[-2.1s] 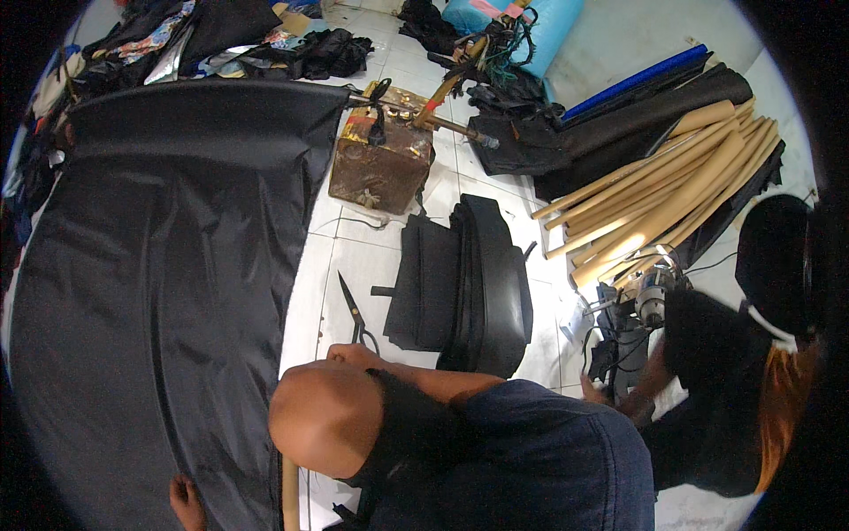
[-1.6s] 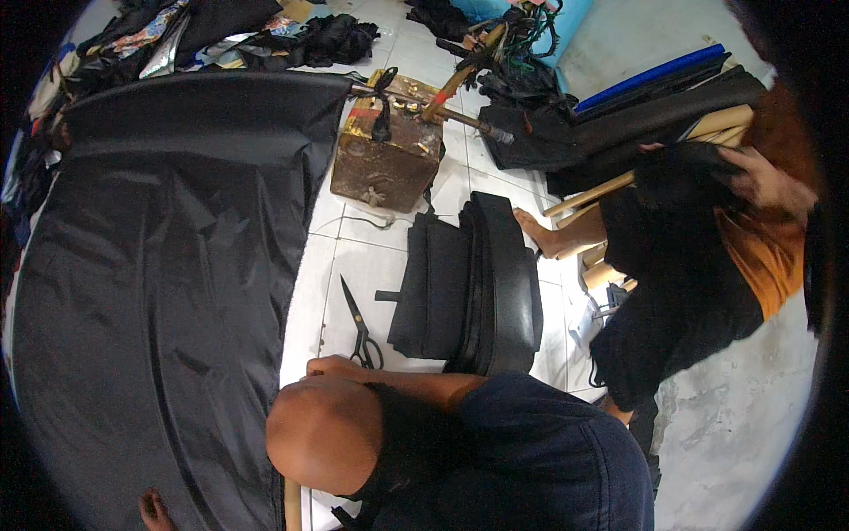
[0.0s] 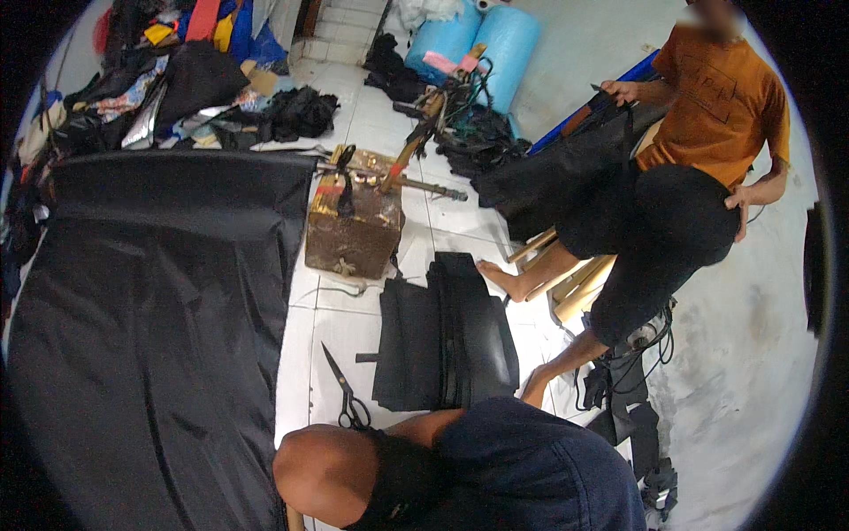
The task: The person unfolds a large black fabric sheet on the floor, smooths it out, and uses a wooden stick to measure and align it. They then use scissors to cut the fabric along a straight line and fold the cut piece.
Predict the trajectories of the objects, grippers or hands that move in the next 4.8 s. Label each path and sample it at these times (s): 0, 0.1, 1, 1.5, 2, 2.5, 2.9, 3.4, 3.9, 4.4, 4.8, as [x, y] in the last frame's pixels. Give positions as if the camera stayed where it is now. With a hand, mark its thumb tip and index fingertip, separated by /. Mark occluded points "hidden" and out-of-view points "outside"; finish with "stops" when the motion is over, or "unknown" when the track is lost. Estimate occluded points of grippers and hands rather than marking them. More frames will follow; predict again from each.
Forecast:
right hand: [308, 466]/[312, 463] [305, 458]/[314, 457] [246, 529]/[238, 509] outside/[236, 512] outside/[238, 517] outside/[244, 517] outside/[234, 520] outside/[237, 520] outside/[247, 530] outside outside

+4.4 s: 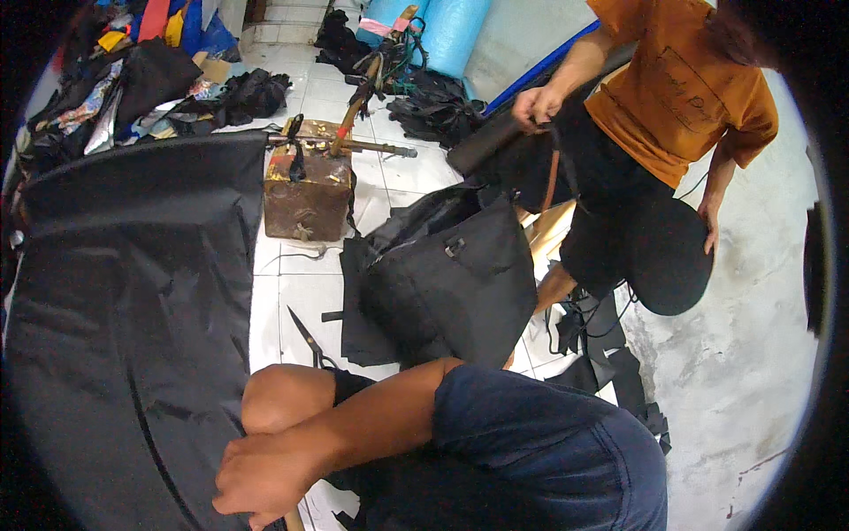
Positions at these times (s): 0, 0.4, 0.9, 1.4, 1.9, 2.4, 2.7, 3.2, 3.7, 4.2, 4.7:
large black fabric sheet: [133, 339] [133, 339] outside outside outside outside outside outside stops
long brown cardboard tube: [293, 522] [293, 522] [293, 522] outside outside outside outside outside outside outside outside
right hand: [263, 528]/[243, 502] [225, 492]/[208, 478] [248, 317]/[271, 323] [222, 326]/[227, 329] [189, 275]/[191, 276] [244, 324]/[244, 309] [251, 306]/[253, 296] [296, 450]/[280, 466] [241, 487]/[219, 501] outside outside

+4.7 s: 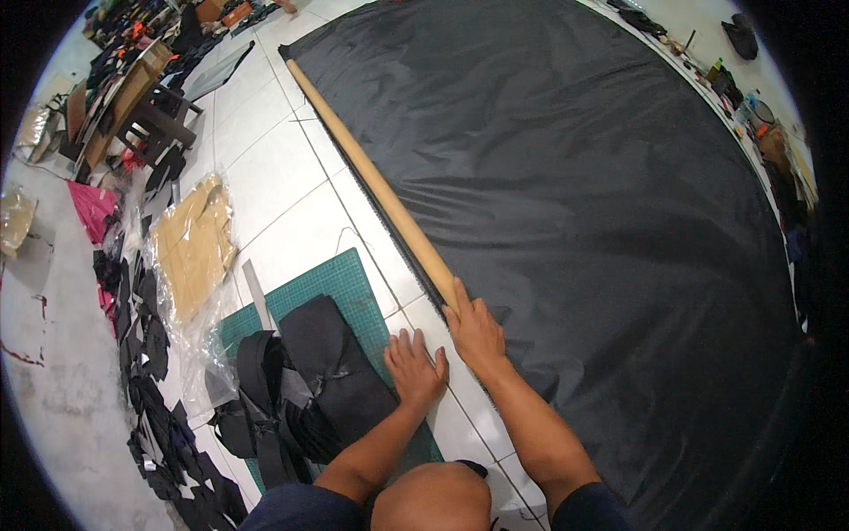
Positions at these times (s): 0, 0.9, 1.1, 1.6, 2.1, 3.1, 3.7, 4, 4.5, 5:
large black fabric sheet: [577, 212] [577, 212] [577, 212] [577, 212] [577, 212] [577, 212] [577, 212] [577, 212] [577, 212] [597, 249]
long brown cardboard tube: [402, 223] [384, 144] [388, 168] [493, 298] [524, 339] [701, 358] [712, 462] [700, 441] [576, 381] [507, 363]
left hand: [439, 352]/[416, 332] [443, 355]/[419, 337] [440, 355]/[418, 336] [420, 337]/[400, 321] [491, 309]/[473, 274] [529, 385]/[524, 336] [528, 413]/[537, 366] [498, 367]/[487, 336] [453, 336]/[435, 316] [466, 346]/[452, 329]
right hand: [448, 315]/[461, 285] [403, 206]/[419, 184] [411, 223]/[424, 199] [518, 386]/[542, 364] [548, 443]/[567, 421] [629, 475]/[650, 469] [659, 496]/[673, 497] [659, 475]/[679, 470] [593, 471]/[611, 450] [566, 513]/[583, 494]

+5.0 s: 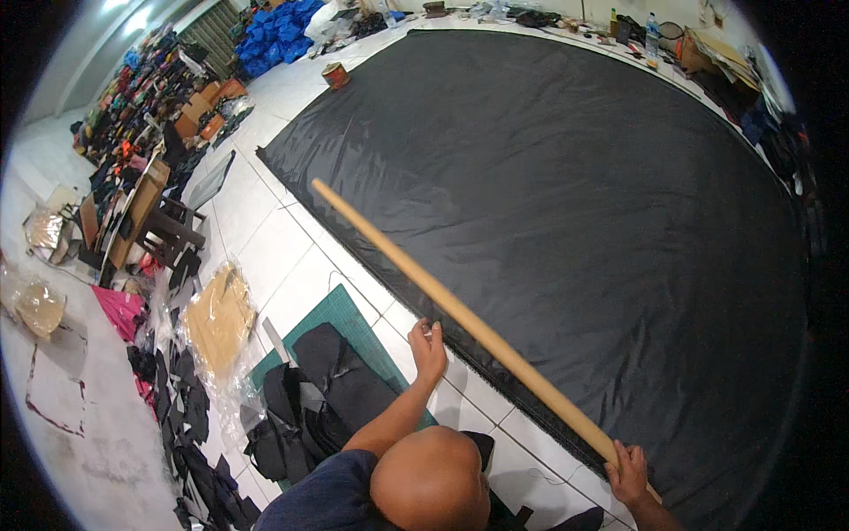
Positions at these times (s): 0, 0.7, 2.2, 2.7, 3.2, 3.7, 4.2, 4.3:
large black fabric sheet: [544, 219] [622, 264] stops
long brown cardboard tube: [484, 335] [462, 311] [536, 131] [507, 104] [497, 78] [416, 159] [374, 174] [389, 166]
left hand: [440, 327]/[427, 320] [448, 333]/[440, 322] [482, 237]/[454, 220] [483, 242]/[457, 227] [489, 258]/[466, 247] [496, 264]/[472, 253] [487, 263]/[465, 255] [488, 262]/[464, 250]
right hand: [609, 470]/[619, 443] [551, 405]/[554, 376] [571, 174]/[575, 157] [541, 151]/[544, 135] [525, 102]/[526, 92] [476, 205]/[475, 190] [409, 198]/[409, 185] [438, 197]/[438, 184]

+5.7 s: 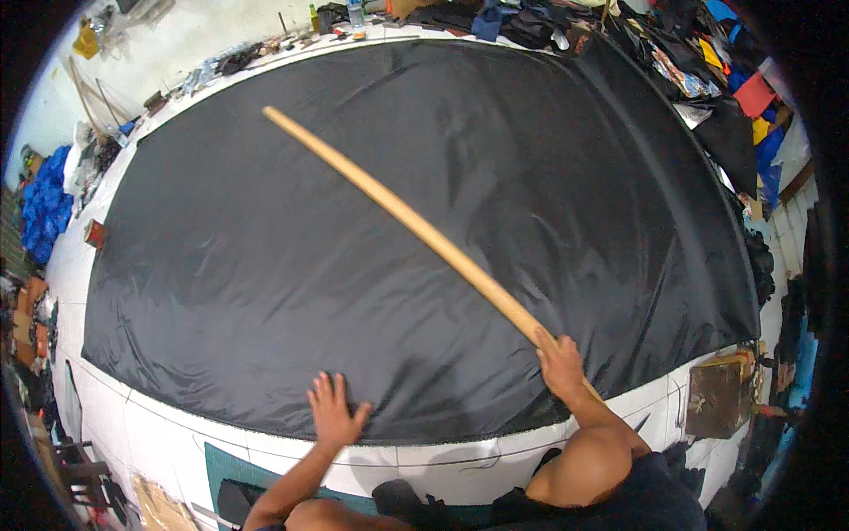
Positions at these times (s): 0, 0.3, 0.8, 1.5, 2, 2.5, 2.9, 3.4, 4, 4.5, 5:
long brown cardboard tube: [444, 248] [576, 225] [535, 292] [562, 271] [347, 464] [320, 450] [331, 442] [220, 146] stops
left hand: [364, 403]/[333, 374] [399, 429]/[372, 395] [430, 455]/[433, 425] [325, 410]/[322, 398] [293, 441]/[283, 447] [272, 428]/[259, 434] [266, 417]/[233, 425] [355, 306]/[332, 278] [419, 252]/[391, 228] [427, 266]/[398, 240] [372, 139]/[355, 132]
right hand: [540, 354]/[540, 330] [598, 314]/[604, 292] [580, 376]/[585, 352] [582, 389]/[591, 366] [501, 458]/[492, 436] [537, 433]/[540, 406] [516, 463]/[513, 442] [507, 379]/[510, 341] [523, 393]/[530, 367] [439, 175]/[445, 151] [415, 150]/[423, 133]

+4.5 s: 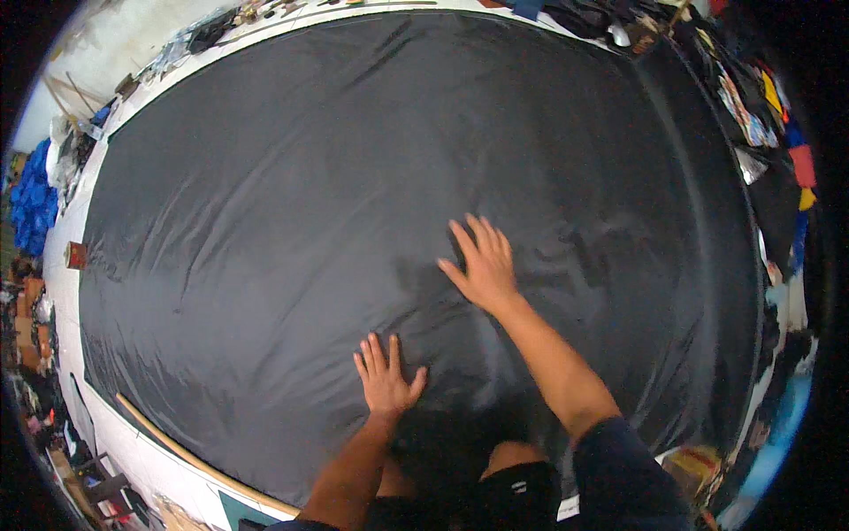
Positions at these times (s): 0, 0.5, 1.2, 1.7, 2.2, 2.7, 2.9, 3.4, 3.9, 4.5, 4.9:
large black fabric sheet: [398, 246] [398, 246] [398, 246] [370, 228] [347, 224] [372, 204] [383, 197] [396, 189] [367, 164] [360, 145] [337, 216]
left hand: [422, 370]/[391, 337] [362, 180]/[339, 168] [391, 154]/[360, 139] [393, 163]/[364, 152] unknown
right hand: [450, 264]/[462, 226] [420, 203]/[434, 172] [339, 122]/[339, 98] [363, 49]/[379, 34] [315, 75]/[318, 57] [400, 57]/[417, 41] [489, 40]/[512, 38] [481, 48]/[501, 39] [451, 36]/[473, 31] [508, 284]/[529, 259] [506, 291]/[530, 266]

